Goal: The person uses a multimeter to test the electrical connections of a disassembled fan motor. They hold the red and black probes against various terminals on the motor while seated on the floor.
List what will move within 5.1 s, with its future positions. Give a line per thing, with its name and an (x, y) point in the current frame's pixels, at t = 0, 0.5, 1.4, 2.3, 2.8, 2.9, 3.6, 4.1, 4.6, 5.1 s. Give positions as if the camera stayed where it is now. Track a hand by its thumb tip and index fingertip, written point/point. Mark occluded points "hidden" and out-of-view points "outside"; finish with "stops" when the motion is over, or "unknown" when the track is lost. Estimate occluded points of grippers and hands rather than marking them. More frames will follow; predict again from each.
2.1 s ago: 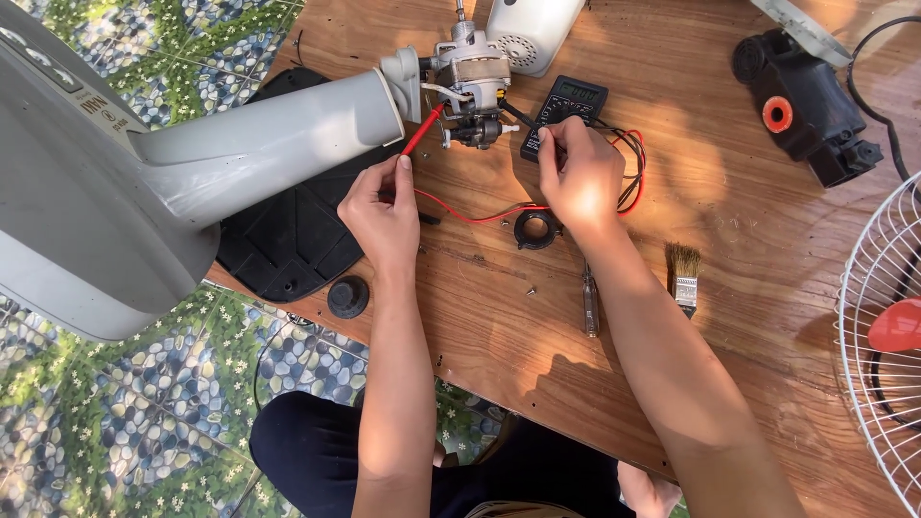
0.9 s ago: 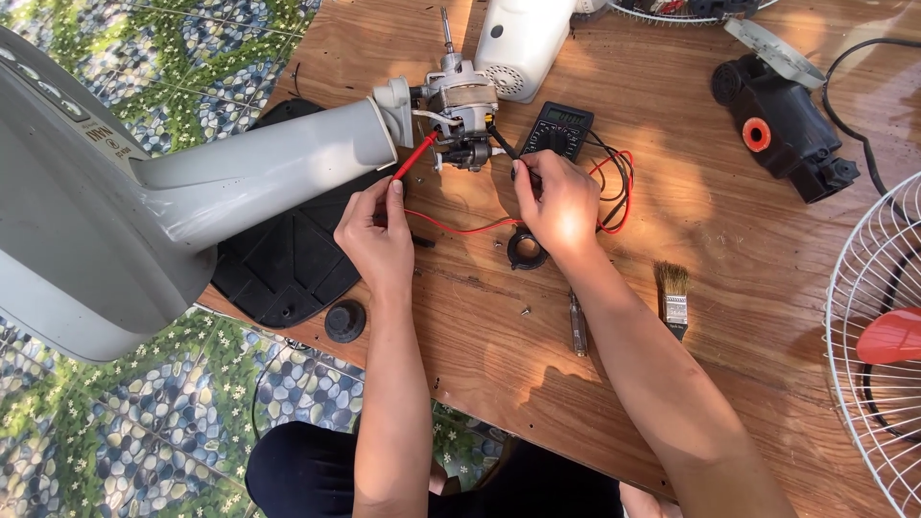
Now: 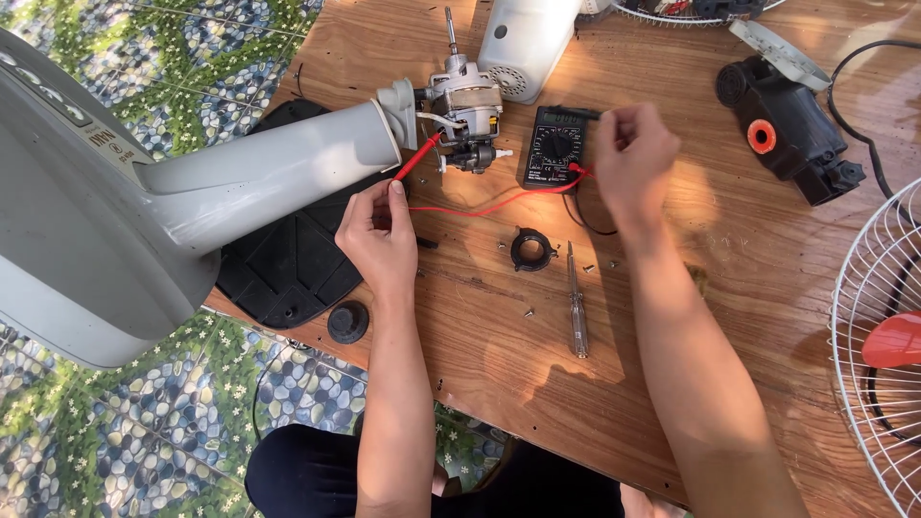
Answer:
red multimeter probe: (419, 155) (505, 200) (566, 208) (572, 200) (565, 199) (568, 199) (570, 197) (554, 191) (526, 169) (519, 165)
black multimeter probe: (581, 112) (590, 139) stops
left hand: (390, 183)/(392, 183) (475, 210)/(473, 211) (531, 204)/(531, 205) (541, 209)/(544, 172) (543, 203)/(541, 205) (545, 203)/(550, 175) (534, 203)/(540, 172) (514, 203)/(519, 203) (489, 200)/(487, 196) (482, 199)/(483, 199)
right hand: (609, 118)/(608, 123) (654, 128)/(657, 131) (576, 104)/(581, 111) (564, 139)/(565, 147) (572, 132)/(564, 152) (575, 131)/(563, 142) (651, 160)/(635, 163) (766, 119)/(753, 114) (716, 114)/(700, 113) (637, 154)/(632, 147)

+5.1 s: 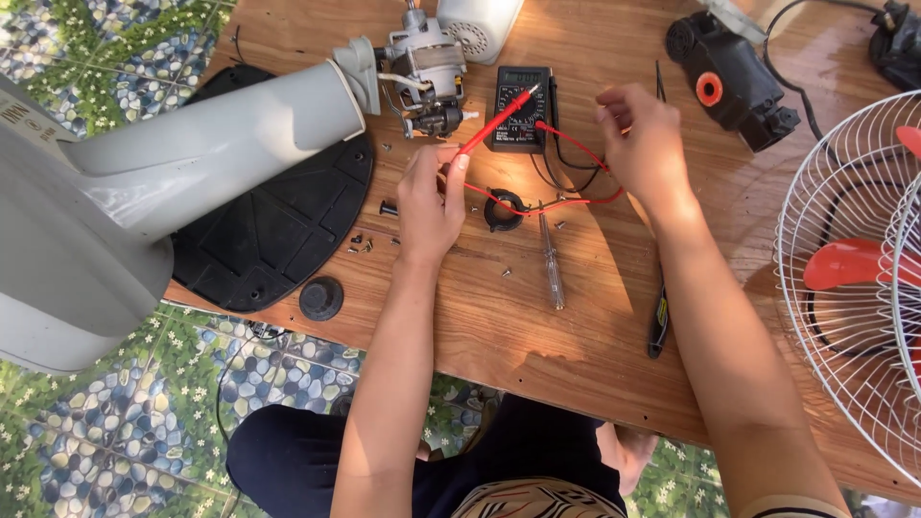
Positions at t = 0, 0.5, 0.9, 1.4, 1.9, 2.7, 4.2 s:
red multimeter probe: (495, 122) (493, 123) (493, 123) (487, 119) (481, 118) (469, 113) (413, 120)
black multimeter probe: (554, 105) (566, 95) (584, 51) outside outside outside (481, 89)
left hand: (460, 160)/(459, 161) (458, 162)/(456, 163) (459, 162)/(455, 162) (458, 159)/(452, 160) (452, 157)/(448, 160) (440, 153)/(438, 157) (399, 154)/(399, 168)
right hand: (605, 111)/(599, 104) (575, 120)/(587, 120) (583, 74)/(585, 90) (613, 14)/outside (573, 2)/(565, 45) (605, 11)/(600, 52) (508, 87)/(512, 107)

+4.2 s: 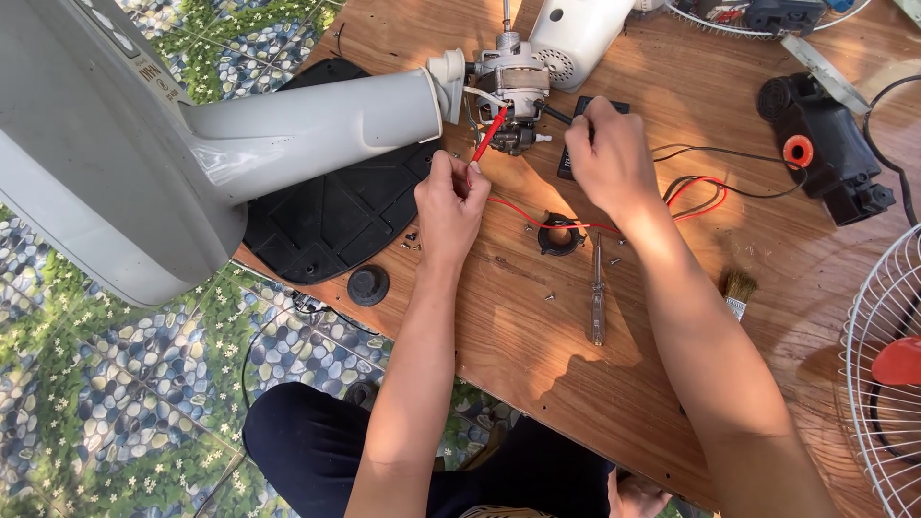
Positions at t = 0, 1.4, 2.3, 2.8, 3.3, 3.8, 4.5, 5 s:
red multimeter probe: (489, 135) (497, 129) (505, 121) (498, 120) (493, 117) (495, 118) (496, 112) (497, 121)
black multimeter probe: (560, 117) (520, 132) (519, 132) (517, 128) (514, 127) (512, 134) (517, 127) (572, 108)
left hand: (469, 165)/(466, 178) (491, 155)/(484, 178) (495, 145)/(488, 177) (482, 136)/(475, 176) (467, 128)/(468, 171) (469, 132)/(474, 169) (479, 133)/(482, 168) (478, 139)/(480, 175)
right hand: (588, 119)/(587, 138) (517, 138)/(539, 162) (509, 146)/(531, 169) (514, 132)/(531, 172) (511, 136)/(526, 173) (504, 146)/(524, 173) (512, 133)/(533, 167) (589, 111)/(612, 152)

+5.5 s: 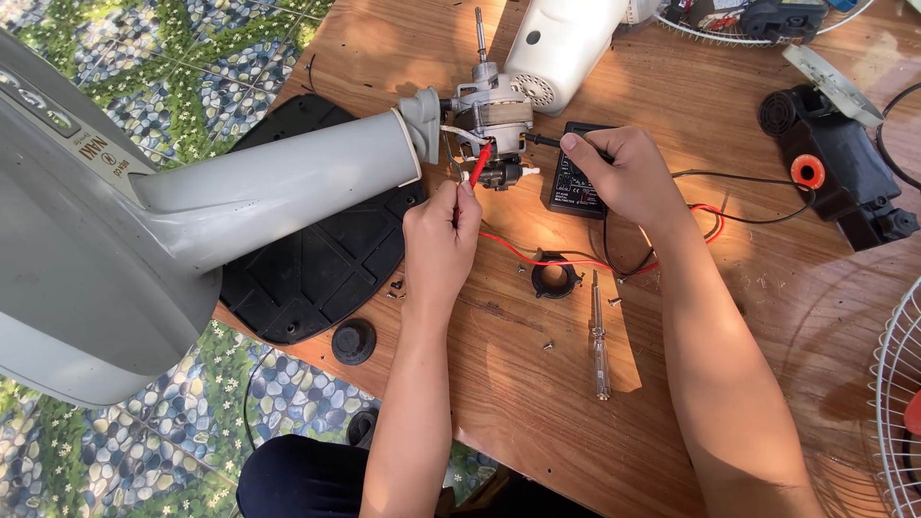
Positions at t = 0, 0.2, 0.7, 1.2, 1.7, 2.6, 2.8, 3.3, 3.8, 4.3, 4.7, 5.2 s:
right hand: (568, 143)/(599, 187) (569, 146)/(604, 187) (569, 141)/(601, 188) (570, 139)/(599, 184) (573, 127)/(594, 180) (586, 115)/(599, 177) (583, 116)/(600, 176) (580, 118)/(596, 175) (583, 116)/(598, 175) (589, 114)/(603, 172) (583, 119)/(602, 174) (576, 124)/(589, 172)

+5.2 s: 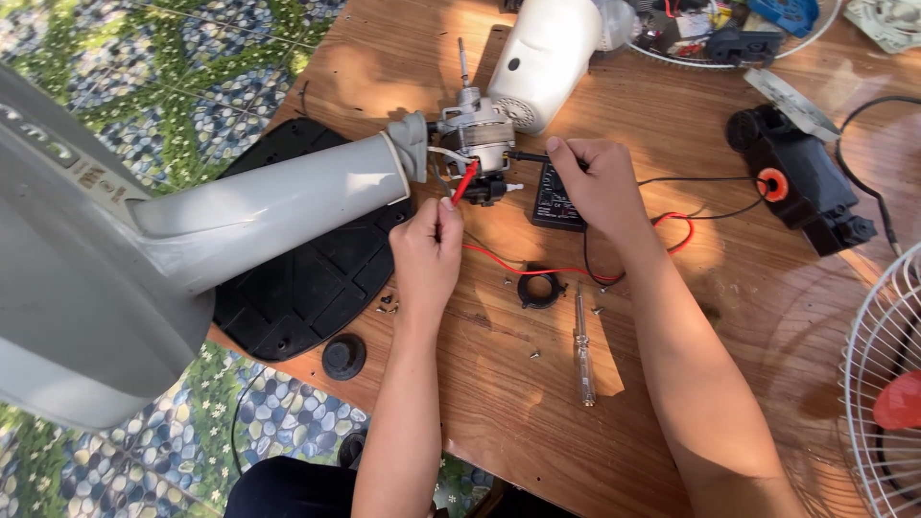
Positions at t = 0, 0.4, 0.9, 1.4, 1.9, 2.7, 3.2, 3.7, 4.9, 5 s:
right hand: (555, 142)/(569, 187) (561, 127)/(569, 149) (555, 133)/(564, 165) (577, 122)/(613, 162) (563, 131)/(601, 167) (559, 128)/(596, 166) (557, 126)/(592, 166) (569, 135)/(578, 171) (558, 141)/(576, 173) (561, 134)/(577, 167)

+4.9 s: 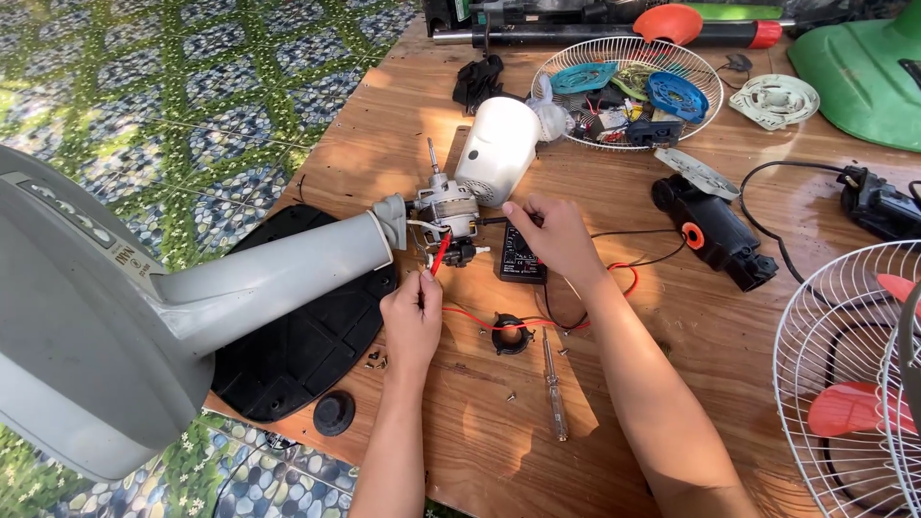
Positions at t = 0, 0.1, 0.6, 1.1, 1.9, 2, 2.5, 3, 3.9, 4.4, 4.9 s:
red multimeter probe: (440, 253) (440, 254) (448, 257) (461, 263) (530, 294) (538, 292) (599, 298) (635, 283) (636, 304) (633, 310) (630, 312)
black multimeter probe: (498, 220) (498, 216) (497, 200) (587, 147) (648, 266) (646, 264) (648, 261) (683, 250) (689, 251) (679, 266) (636, 268)
left hand: (422, 274)/(427, 305) (421, 274)/(426, 307) (422, 285)/(430, 312) (429, 287)/(439, 292) (499, 313)/(505, 301) (503, 312)/(510, 301) (562, 315)/(567, 311) (616, 303)/(604, 312) (613, 325)/(600, 322) (608, 327)/(595, 320) (632, 326)/(618, 310)
right hand: (509, 209)/(528, 234) (511, 204)/(528, 229) (524, 190)/(531, 231) (618, 168)/(606, 193) (666, 295)/(672, 299) (668, 291)/(672, 299) (676, 287)/(667, 292) (697, 288)/(691, 292) (703, 287)/(698, 287) (701, 291)/(687, 288) (666, 301)/(635, 273)

